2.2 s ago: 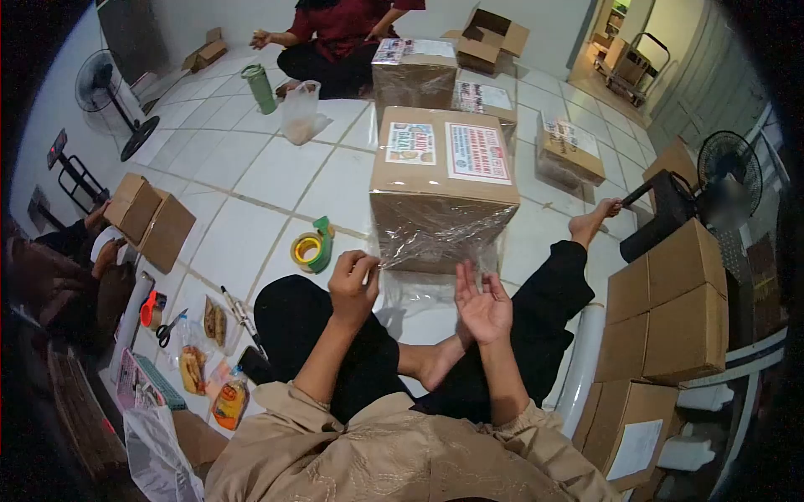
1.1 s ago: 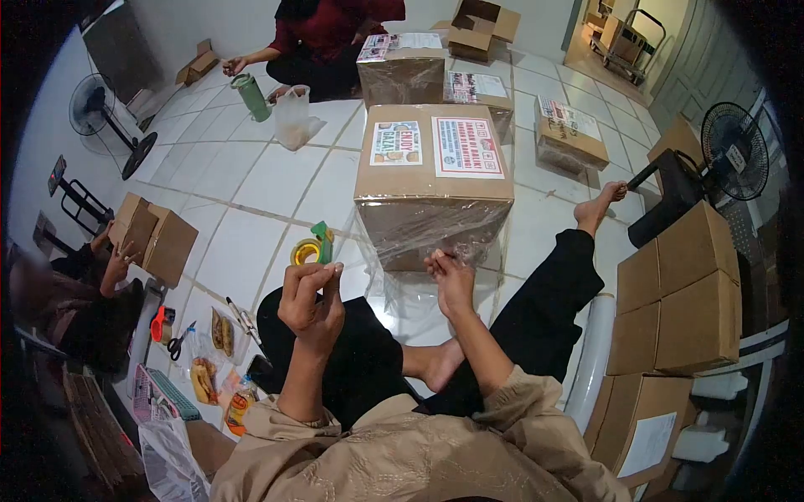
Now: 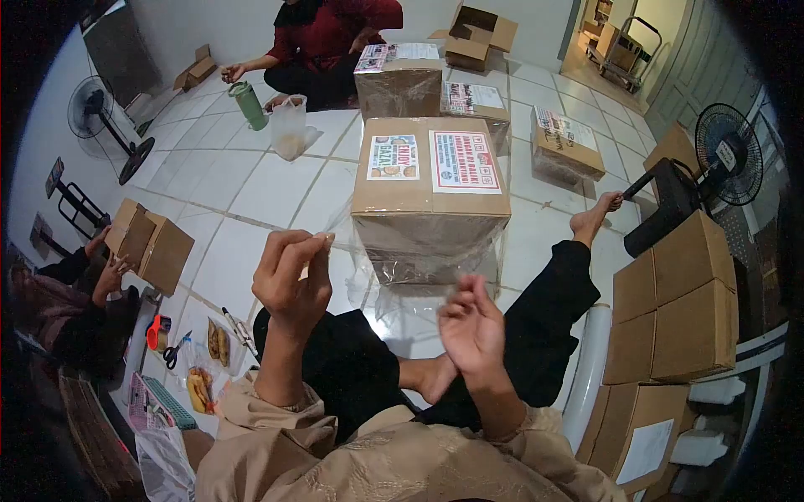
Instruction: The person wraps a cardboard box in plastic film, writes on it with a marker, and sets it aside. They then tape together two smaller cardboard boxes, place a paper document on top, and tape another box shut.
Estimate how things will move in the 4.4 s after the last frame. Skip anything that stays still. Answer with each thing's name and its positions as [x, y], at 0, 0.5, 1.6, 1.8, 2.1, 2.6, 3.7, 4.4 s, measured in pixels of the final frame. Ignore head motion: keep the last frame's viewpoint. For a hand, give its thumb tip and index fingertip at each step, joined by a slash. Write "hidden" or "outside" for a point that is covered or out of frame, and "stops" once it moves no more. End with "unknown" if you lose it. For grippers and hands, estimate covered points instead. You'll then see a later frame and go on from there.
left hand: [322, 238]/[318, 239] [359, 293]/[315, 271] [378, 281]/[381, 261] [373, 284]/[377, 277] [363, 299]/[369, 291] [393, 286]/[402, 275] [364, 302]/[372, 291] [351, 295]/[358, 282]
right hand: [488, 282]/[476, 280] [484, 293]/[520, 277] [463, 277]/[457, 265] [486, 281]/[486, 268] [539, 306]/[531, 303] [449, 287]/[444, 271] [448, 318]/[443, 296] [434, 317]/[419, 300]

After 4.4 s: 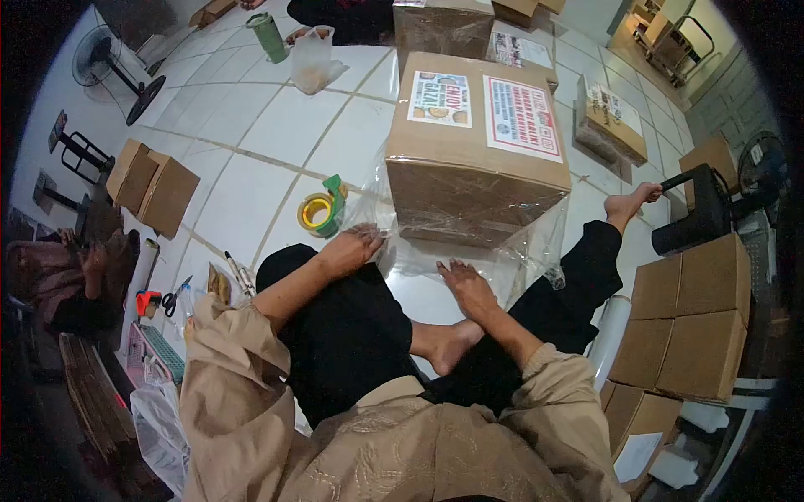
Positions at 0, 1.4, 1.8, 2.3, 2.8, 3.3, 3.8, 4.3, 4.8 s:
large cardboard box with two stickers: [475, 149] [475, 149] [475, 149] [475, 149] [475, 149] [476, 144] [477, 136] [478, 134] [479, 128]
clear plastic wrapping film: [462, 220] [417, 221] [405, 223] [411, 216] [437, 220] [451, 210] [465, 174] [471, 167] [490, 138]
left hand: [369, 250]/[379, 235] [366, 218]/[352, 214] [350, 257]/[344, 255] [349, 248]/[337, 241] [402, 281]/[404, 276] [485, 265]/[483, 255] [434, 246]/[415, 258] [457, 257]/[452, 256] [465, 136]/[459, 91]
right hand: [457, 283]/[443, 262] [435, 212]/[413, 182] [431, 231]/[413, 195] [436, 223]/[413, 198] [440, 215]/[413, 195] [442, 207]/[411, 156] [462, 129]/[426, 67] [465, 120]/[429, 52] [467, 94]/[439, 34]

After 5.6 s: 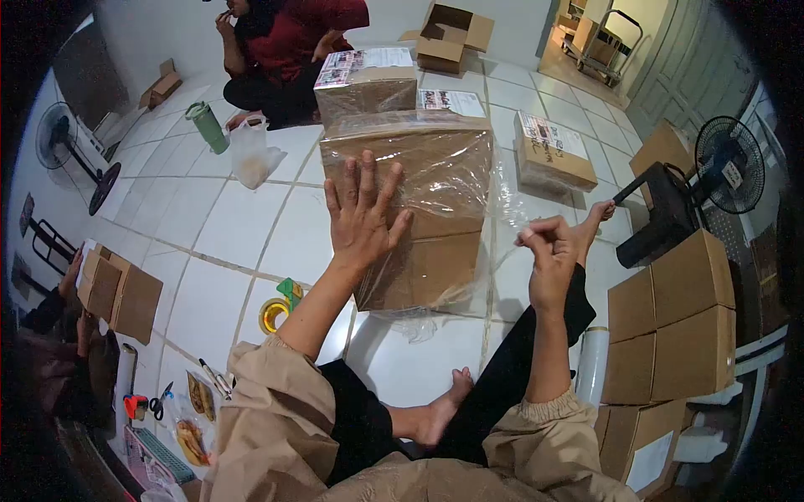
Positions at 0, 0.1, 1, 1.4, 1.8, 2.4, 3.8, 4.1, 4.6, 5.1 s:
clear plastic wrapping film: [437, 206] [423, 207] [406, 207] [403, 211] [404, 208] [405, 209] [393, 203] stops
right hand: [522, 230]/[527, 229] [465, 239]/[471, 243] [404, 207]/[395, 208] [386, 196]/[365, 151] [384, 189]/[364, 145] [388, 194]/[365, 152] [364, 250]/[340, 205] [365, 255]/[338, 210] [366, 251]/[338, 208] [363, 270]/[334, 225]

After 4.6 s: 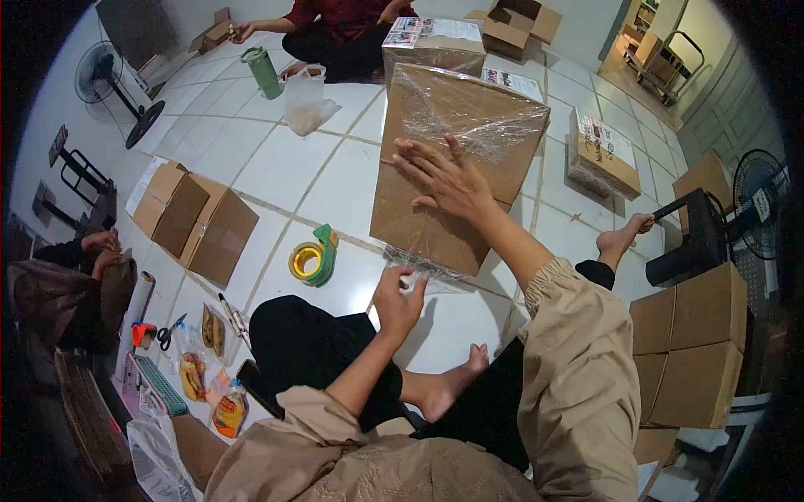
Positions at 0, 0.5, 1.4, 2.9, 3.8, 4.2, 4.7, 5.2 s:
large cardboard box with two stickers: [455, 167] [449, 165] [451, 167] [454, 167] [451, 172] [443, 171] [430, 188] [427, 203]
clear plastic wrapping film: [455, 167] [454, 166] [454, 168] [456, 168] [447, 182] [443, 196] [428, 231] [411, 250]
green and yellow tape dispenser: [313, 259] [313, 259] [313, 259] [313, 259] [313, 259] [313, 259] [311, 251] [297, 355]
left hand: [418, 282]/[405, 271] [422, 260]/[414, 260] [422, 263]/[417, 264] [398, 293]/[396, 294] [366, 229]/[374, 225] [332, 196]/[340, 196] [330, 265]/[318, 257] [282, 351]/[275, 359]
right hand: [415, 205]/[396, 158] [409, 223]/[389, 174] [417, 224]/[390, 176] [422, 244]/[393, 174] [403, 221]/[385, 188] [398, 234]/[379, 208] [378, 266]/[368, 251] [352, 332]/[333, 318]

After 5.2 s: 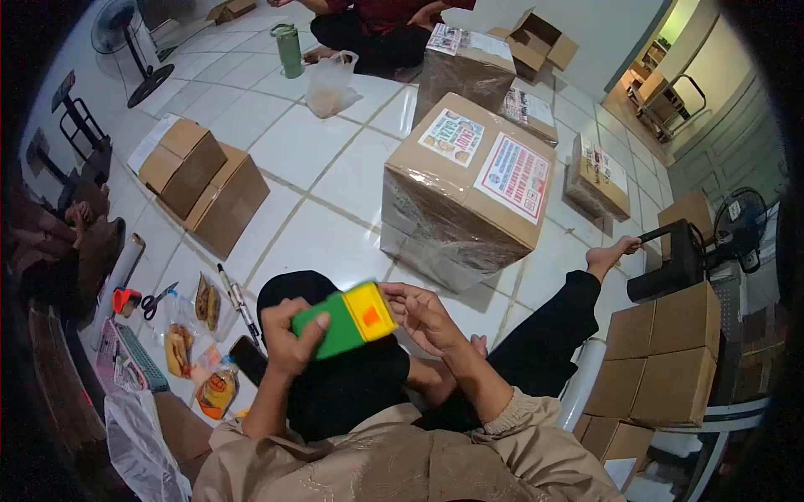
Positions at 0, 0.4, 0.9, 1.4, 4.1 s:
large cardboard box with two stickers: [465, 192] [465, 192] [465, 192] [465, 192] [484, 166]
clear plastic wrapping film: [450, 232] [450, 232] [450, 232] [450, 232] [488, 166]
green and yellow tape dispenser: [344, 321] [359, 350] [371, 363] [388, 317] [333, 228]
left hand: [325, 318]/[309, 327] [338, 348]/[322, 352] [355, 367]/[332, 369] [368, 319]/[360, 342] [400, 230]/[402, 235]
right hand: [402, 300]/[378, 288] [408, 330]/[393, 323] [423, 308]/[418, 307] [461, 187]/[466, 180] [506, 105]/[502, 93]

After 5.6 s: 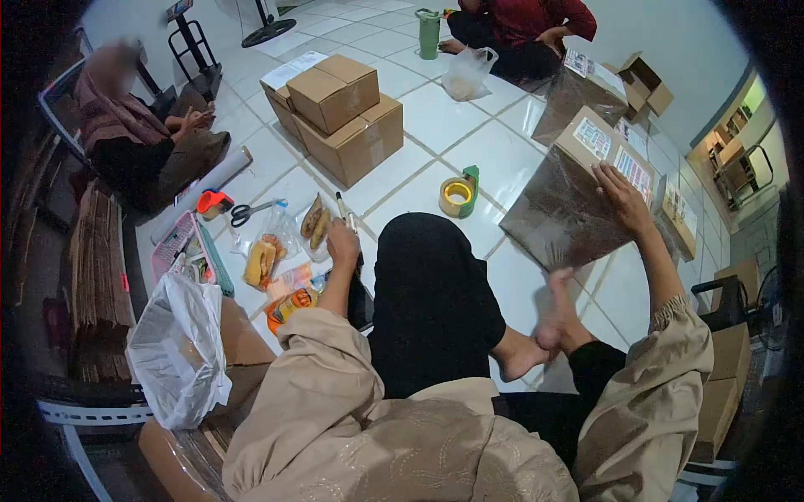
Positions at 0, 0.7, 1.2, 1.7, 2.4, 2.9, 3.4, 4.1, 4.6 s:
large cardboard box with two stickers: [580, 191] [597, 189] [625, 189] [635, 184] [635, 184] [612, 183] [612, 190] [608, 198] [608, 197]
clear plastic wrapping film: [568, 213] [584, 215] [616, 214] [650, 202] [650, 202] [611, 189] [612, 194] [604, 204] [604, 203]
white marker pen: [350, 220] [363, 227] [409, 118] [594, 167] [508, 76] [557, 116] [555, 121] [575, 107] [573, 116]
black marker cap: hidden hidden [448, 135] [632, 214] [644, 205] [659, 196] stops
left hand: [349, 227]/[343, 224] [367, 233]/[361, 238] [435, 120]/[425, 118] [635, 198]/[631, 190] [537, 74]/[533, 70] [580, 117]/[576, 107] [581, 119]/[573, 113] [592, 94]/[597, 98] [605, 119]/[600, 117]
right hand: [601, 191]/[596, 165] [621, 230]/[627, 184] [627, 219]/[626, 188] [632, 221]/[619, 220] [643, 206]/[646, 205] [655, 193]/[652, 187] [658, 197]/[651, 191] stops

